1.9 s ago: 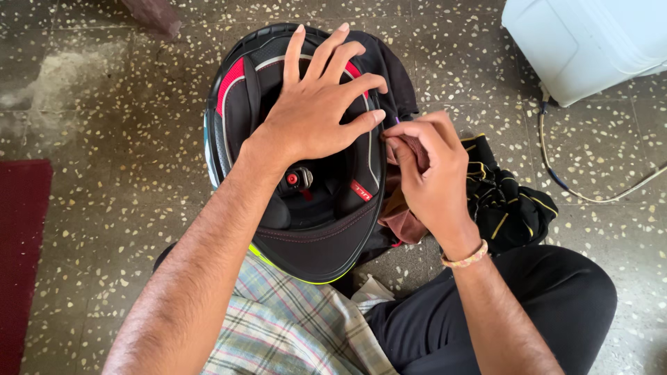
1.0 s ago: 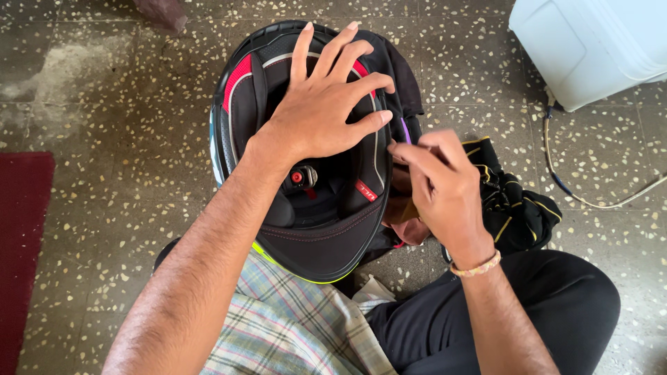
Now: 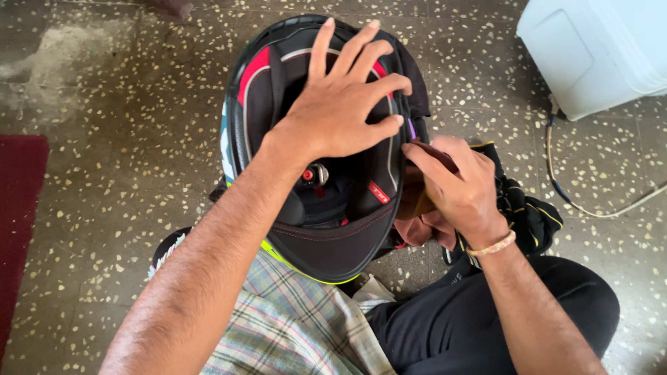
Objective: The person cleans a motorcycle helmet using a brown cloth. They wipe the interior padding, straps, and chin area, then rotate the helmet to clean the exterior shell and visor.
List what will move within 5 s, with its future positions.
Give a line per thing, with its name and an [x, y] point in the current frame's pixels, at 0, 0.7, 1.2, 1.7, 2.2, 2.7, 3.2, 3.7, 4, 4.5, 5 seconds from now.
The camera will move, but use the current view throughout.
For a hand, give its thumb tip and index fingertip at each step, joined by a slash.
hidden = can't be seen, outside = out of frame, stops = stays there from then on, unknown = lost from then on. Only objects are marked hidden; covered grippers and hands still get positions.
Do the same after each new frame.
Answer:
black and neon yellow motorcycle helmet: [315, 158] [315, 158] [316, 160] [313, 156] [315, 156] [312, 155] [311, 150] [308, 143] [310, 141] [314, 139] [311, 134]
brown cloth: [421, 208] [418, 208] [418, 208] [417, 204] [420, 206] [410, 208] [409, 212] [401, 217] [390, 221] [412, 240] [337, 250]
left hand: [396, 124]/[403, 93] [398, 126]/[402, 94] [398, 124]/[406, 91] [393, 126]/[404, 95] [391, 126]/[405, 96] [389, 115]/[401, 90] [387, 112]/[400, 90] [381, 95]/[391, 72] [380, 88]/[390, 69] [378, 82]/[386, 59] [377, 78]/[385, 55]
right hand: [427, 161]/[409, 147] [430, 156]/[412, 147] [427, 155]/[412, 144] [428, 154]/[410, 144] [429, 153]/[415, 151] [423, 137]/[406, 109] [424, 149]/[408, 127] [414, 167]/[403, 147] [403, 187]/[395, 170] [450, 197]/[461, 173] [347, 234]/[327, 198]

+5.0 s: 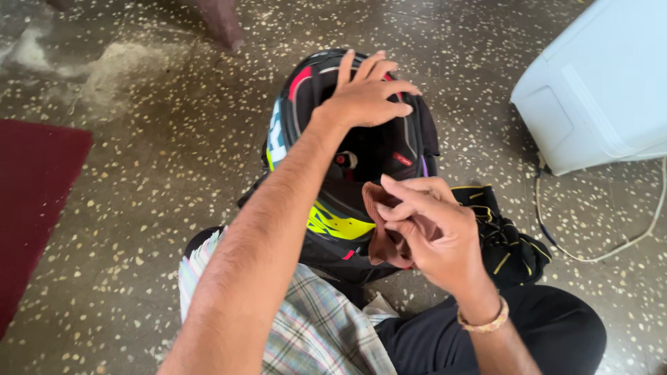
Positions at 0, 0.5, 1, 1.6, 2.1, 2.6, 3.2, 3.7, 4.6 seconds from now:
black and neon yellow motorcycle helmet: [344, 151] [349, 153] [344, 144] [339, 147] [334, 148] [350, 146] [372, 145] [362, 158] [365, 162]
brown cloth: [388, 227] [373, 218] [385, 218] [400, 201] [379, 199] [368, 212] [408, 237] [408, 254] [430, 228]
left hand: [407, 112]/[413, 97] [416, 114]/[418, 89] [326, 100]/[338, 100] [347, 109]/[359, 109] [321, 84]/[345, 81] [351, 98]/[358, 91] [339, 102]/[332, 58] [325, 105]/[328, 69] [345, 114]/[332, 64]
right hand: [394, 217]/[388, 183] [346, 215]/[350, 182] [382, 189]/[388, 159] [350, 133]/[346, 90] [332, 103]/[337, 69] [369, 153]/[377, 132] [445, 209]/[448, 211] [450, 174]/[455, 169] [420, 96]/[423, 70]

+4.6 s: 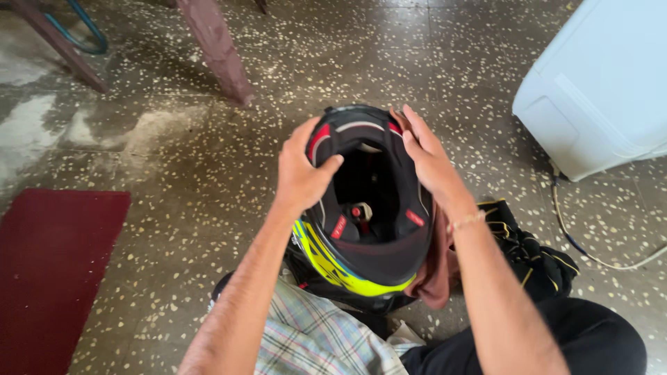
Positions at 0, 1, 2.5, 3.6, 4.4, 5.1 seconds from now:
black and neon yellow motorcycle helmet: [362, 201] [353, 214] [354, 193] [366, 192] stops
brown cloth: [437, 260] [437, 260] [445, 174] [441, 285] [450, 290] [480, 189]
left hand: [337, 159]/[319, 118] [348, 158]/[334, 125] [329, 143]/[307, 123] [351, 138]/[337, 133] [352, 143]/[338, 129] [345, 138]/[325, 116]
right hand: [406, 133]/[406, 109] [379, 119]/[364, 90] [434, 87]/[434, 72] [376, 135]/[378, 111] [380, 142]/[388, 115] [465, 150]/[450, 133]

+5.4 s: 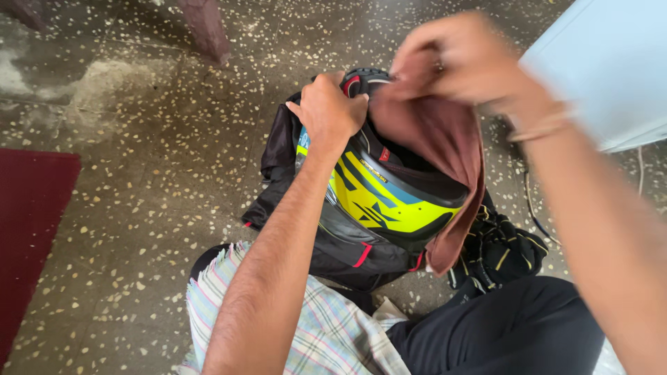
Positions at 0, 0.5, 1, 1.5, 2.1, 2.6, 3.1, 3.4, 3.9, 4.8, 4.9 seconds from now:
black and neon yellow motorcycle helmet: [381, 161] [379, 170] [364, 169] [365, 169] [364, 170] [370, 170] [374, 176] stops
brown cloth: [448, 146] [448, 213] [441, 213] [442, 209] [438, 204] [407, 150] [421, 160] [415, 160] [418, 169] [420, 161] [424, 164]
left hand: [362, 101]/[347, 91] [360, 104]/[339, 87] [339, 109]/[333, 87] [341, 119]/[332, 87] [336, 110]/[329, 89] [335, 104]/[323, 90] [346, 109]/[339, 93] [346, 106]/[338, 94] [352, 113]/[342, 100] [358, 83]/[350, 90] [357, 84]/[348, 91]
right hand: [416, 94]/[416, 68] [378, 99]/[380, 70] [372, 103]/[363, 78] [359, 84]/[359, 75] [357, 104]/[354, 80] [363, 110]/[344, 79] [357, 99]/[347, 82] [379, 118]/[379, 93] [366, 104]/[367, 88] [387, 102]/[392, 85] [397, 109]/[410, 86]

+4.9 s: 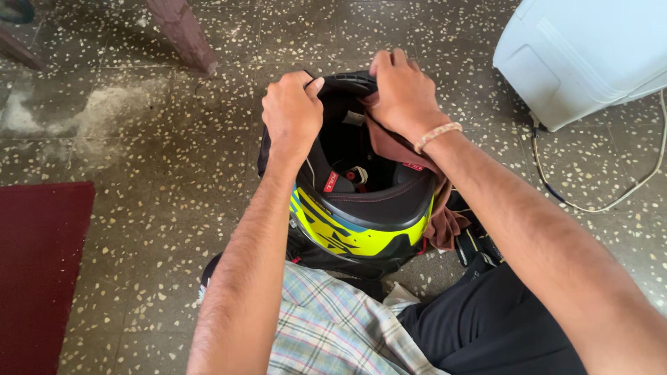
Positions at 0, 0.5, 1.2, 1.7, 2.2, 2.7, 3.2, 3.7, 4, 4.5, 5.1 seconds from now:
black and neon yellow motorcycle helmet: [357, 170] [364, 179] [373, 179] [374, 183] [366, 181] [374, 182] [364, 181] [365, 188] [370, 186] [376, 188] [372, 183]
brown cloth: [404, 151] [465, 132] [447, 201] [456, 217] [433, 136] [464, 185] [459, 127] [376, 119] [395, 109] [403, 107] [443, 149]
left hand: [319, 80]/[312, 88] [329, 88]/[323, 96] [345, 113]/[338, 84] [338, 110]/[324, 108] [312, 97]/[306, 101] [319, 94]/[310, 97] [372, 126]/[378, 73] [364, 103]/[369, 93] [385, 116]/[379, 91] [394, 108]/[389, 96] [381, 113]/[379, 88]
right hand: [367, 98]/[376, 71] [495, 39]/[492, 62] [375, 94]/[372, 85] [397, 119]/[397, 110] [341, 117]/[341, 111] [371, 147]/[365, 155] [484, 45]/[471, 50] [394, 144]/[400, 140] [393, 148]/[411, 129] [413, 157]/[425, 154] [433, 77]/[409, 72]

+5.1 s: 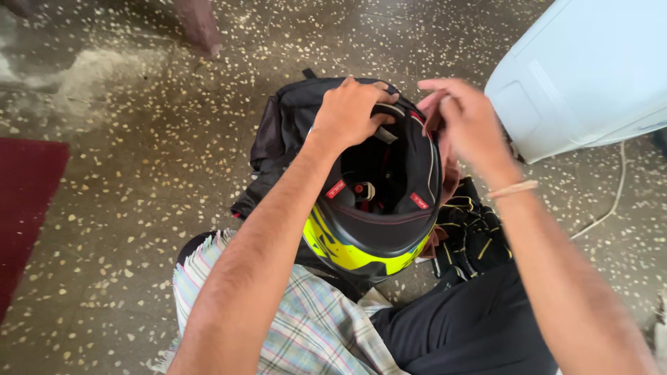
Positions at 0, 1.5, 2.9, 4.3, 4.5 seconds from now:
black and neon yellow motorcycle helmet: [373, 185] [373, 190] [360, 192] [368, 188] [366, 193]
brown cloth: [446, 161] [461, 214] [436, 242] [418, 170] [404, 179]
left hand: [392, 121]/[393, 98] [381, 114]/[387, 98] [332, 114]/[326, 106] [337, 106]/[327, 113] [334, 111]/[325, 116]
right hand: [447, 95]/[427, 87] [436, 148]/[432, 144] [347, 121]/[358, 119] [427, 137]/[419, 128] [418, 180]/[404, 167]

